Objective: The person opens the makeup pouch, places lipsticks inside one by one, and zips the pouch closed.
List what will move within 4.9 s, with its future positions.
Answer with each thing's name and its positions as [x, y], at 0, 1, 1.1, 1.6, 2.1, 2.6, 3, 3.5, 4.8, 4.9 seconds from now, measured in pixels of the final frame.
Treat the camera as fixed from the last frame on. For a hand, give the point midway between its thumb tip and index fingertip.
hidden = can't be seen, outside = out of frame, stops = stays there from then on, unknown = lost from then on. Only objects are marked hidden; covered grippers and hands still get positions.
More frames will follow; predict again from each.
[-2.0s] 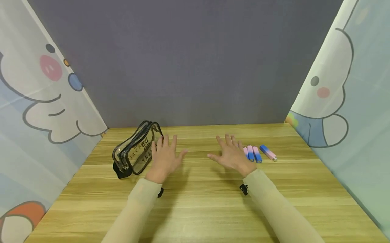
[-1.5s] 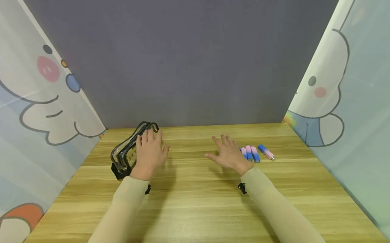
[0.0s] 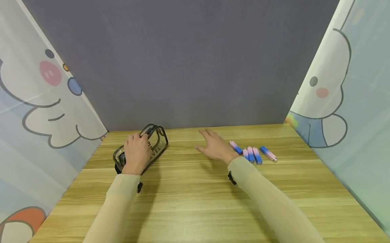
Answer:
clear makeup pouch with black trim: [141, 149] [154, 148] [156, 148] [165, 149] [173, 149] [178, 149] [186, 149] [193, 149] [197, 149] [198, 149]
left hand: [142, 144] [153, 142] [155, 142] [163, 144] [170, 144] [174, 144] [170, 147] [170, 146] [176, 146] [176, 146]
right hand: [196, 139] [194, 132] [193, 132] [187, 131] [182, 134] [187, 136] [195, 136] [204, 136] [188, 144] [186, 145]

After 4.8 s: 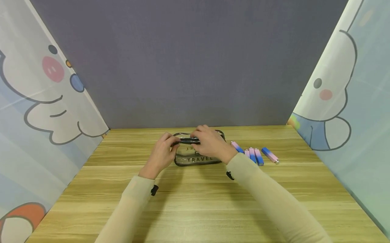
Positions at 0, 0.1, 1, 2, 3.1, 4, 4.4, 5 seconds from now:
left hand: [178, 145] [178, 145] [180, 147] [170, 148] [172, 155] [172, 156] [169, 157] [172, 155]
right hand: [190, 144] [188, 144] [183, 148] stops

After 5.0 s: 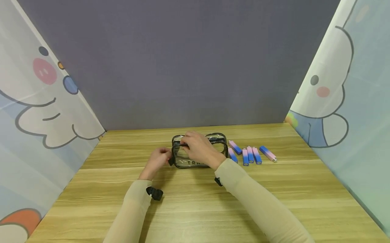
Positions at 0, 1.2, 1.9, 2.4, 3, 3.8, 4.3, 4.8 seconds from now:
left hand: [169, 156] [167, 152] [166, 150] [166, 149] [166, 147] [167, 144] [167, 142] [168, 142]

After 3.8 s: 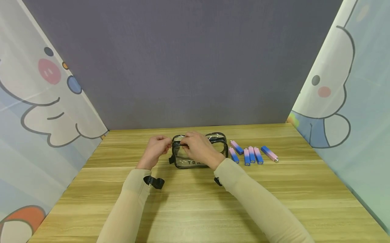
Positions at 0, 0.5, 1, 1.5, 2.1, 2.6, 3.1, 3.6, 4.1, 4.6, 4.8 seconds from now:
left hand: [169, 144] [169, 142] [171, 141] [168, 141] [170, 144] [172, 144] [172, 143] [174, 143] [176, 144] stops
right hand: [180, 148] [179, 148] [179, 149] [186, 149] [189, 150] [193, 151] [193, 150] [192, 151] [192, 151] [194, 150] [196, 150]

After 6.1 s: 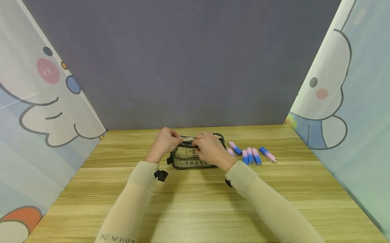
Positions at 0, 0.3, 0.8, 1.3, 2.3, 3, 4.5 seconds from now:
left hand: [179, 143] [179, 143] [178, 143] [177, 143] [182, 142] [186, 143] [190, 143]
right hand: [192, 150] [191, 151] [197, 150] [197, 150] [197, 150] [196, 150] [201, 148]

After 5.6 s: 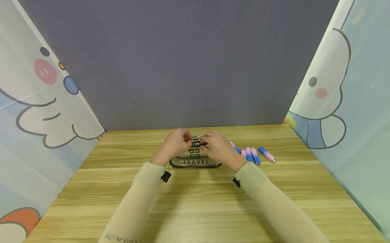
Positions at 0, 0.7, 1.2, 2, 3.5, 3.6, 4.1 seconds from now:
right hand: [199, 148] [199, 148] [198, 144] [193, 144] [194, 144] stops

